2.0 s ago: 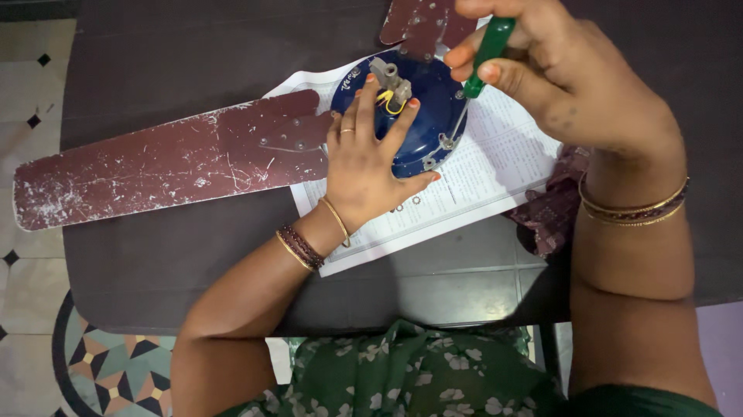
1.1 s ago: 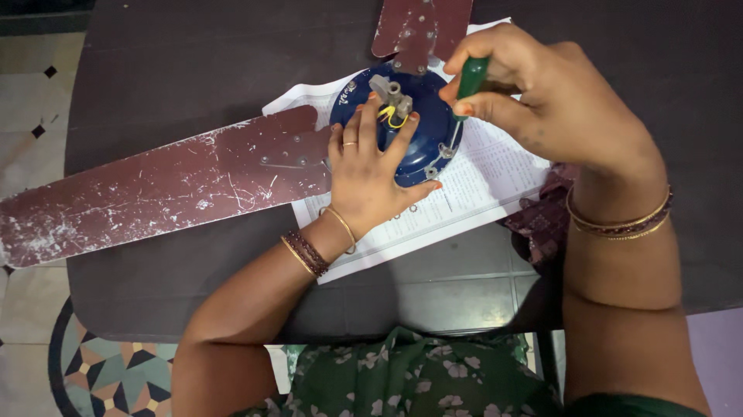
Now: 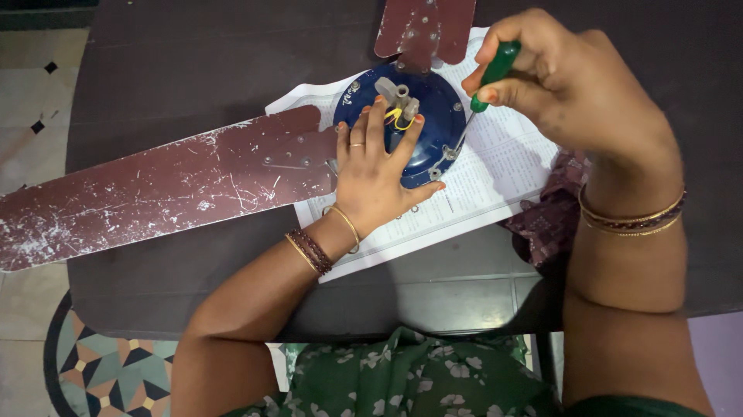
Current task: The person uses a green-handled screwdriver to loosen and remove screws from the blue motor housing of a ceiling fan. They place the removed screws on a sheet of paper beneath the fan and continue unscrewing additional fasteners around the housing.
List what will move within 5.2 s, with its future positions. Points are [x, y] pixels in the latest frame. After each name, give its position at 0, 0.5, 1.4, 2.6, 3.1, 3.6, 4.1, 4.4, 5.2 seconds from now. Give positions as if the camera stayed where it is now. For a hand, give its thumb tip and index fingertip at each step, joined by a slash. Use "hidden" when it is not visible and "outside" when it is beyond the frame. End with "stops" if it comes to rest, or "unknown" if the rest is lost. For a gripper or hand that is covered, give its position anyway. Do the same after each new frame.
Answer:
green-handled screwdriver: [479, 102] [479, 103] [497, 97] [478, 104] [472, 96] [469, 102] [474, 100] [481, 100] [473, 105]
right hand: [482, 88]/[487, 53] [470, 89]/[497, 51] [509, 84]/[502, 38] [475, 90]/[478, 54] [466, 75]/[479, 35] [464, 77]/[483, 45] [472, 80]/[479, 53] [475, 77]/[490, 66] [480, 54]/[470, 66]

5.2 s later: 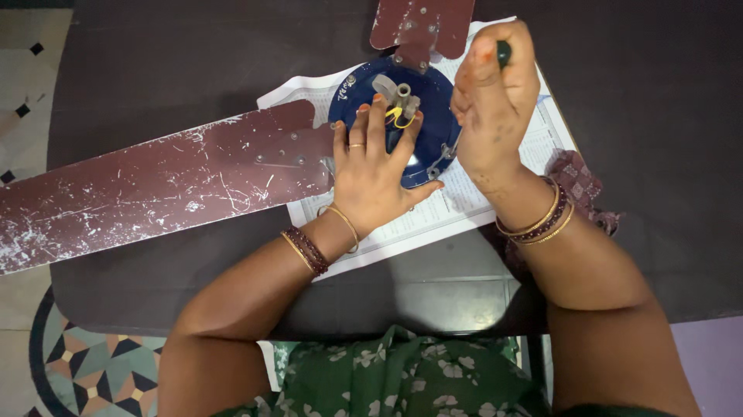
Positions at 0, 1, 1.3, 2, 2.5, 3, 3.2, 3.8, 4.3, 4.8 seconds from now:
green-handled screwdriver: [478, 102] [603, 50] [587, 94] [522, 166] [511, 180] [488, 202] [514, 191] [492, 196] [484, 196] [549, 156]
left hand: [436, 188]/[418, 116] [422, 180]/[414, 121] [395, 216]/[410, 207] [393, 204]/[394, 203] [391, 203]/[377, 192] [373, 120]/[368, 137] [372, 121]/[370, 136] [406, 145]/[393, 159] [409, 154]/[395, 162] [414, 158]/[398, 165]
right hand: [489, 48]/[476, 60] [545, 43]/[551, 60] [540, 64]/[541, 71] [449, 196]/[456, 194] [445, 209]/[443, 206] [422, 219]/[426, 219] [441, 211]/[445, 212] [422, 211]/[424, 211] [421, 217]/[419, 216] [471, 185]/[465, 166]

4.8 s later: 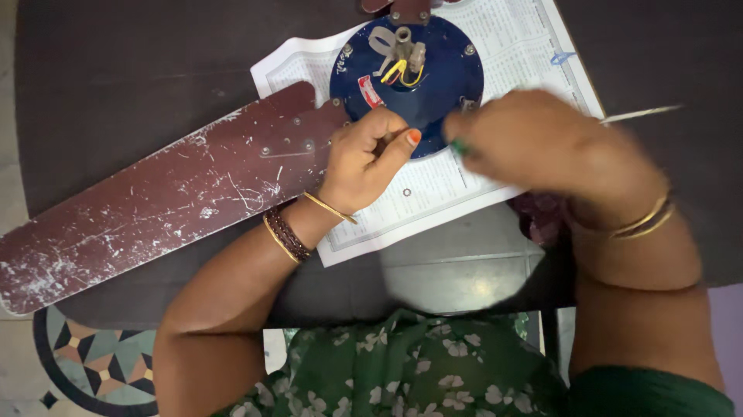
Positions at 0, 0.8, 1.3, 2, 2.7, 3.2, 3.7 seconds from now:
green-handled screwdriver: [563, 127] [528, 94] [528, 94] [537, 94] [536, 93] [532, 95] [529, 98]
right hand: [476, 161]/[470, 140] [468, 123]/[476, 114] [465, 125]/[474, 124] [457, 134]/[481, 121] [457, 134]/[478, 120] [458, 136]/[473, 119] [453, 137]/[470, 120]

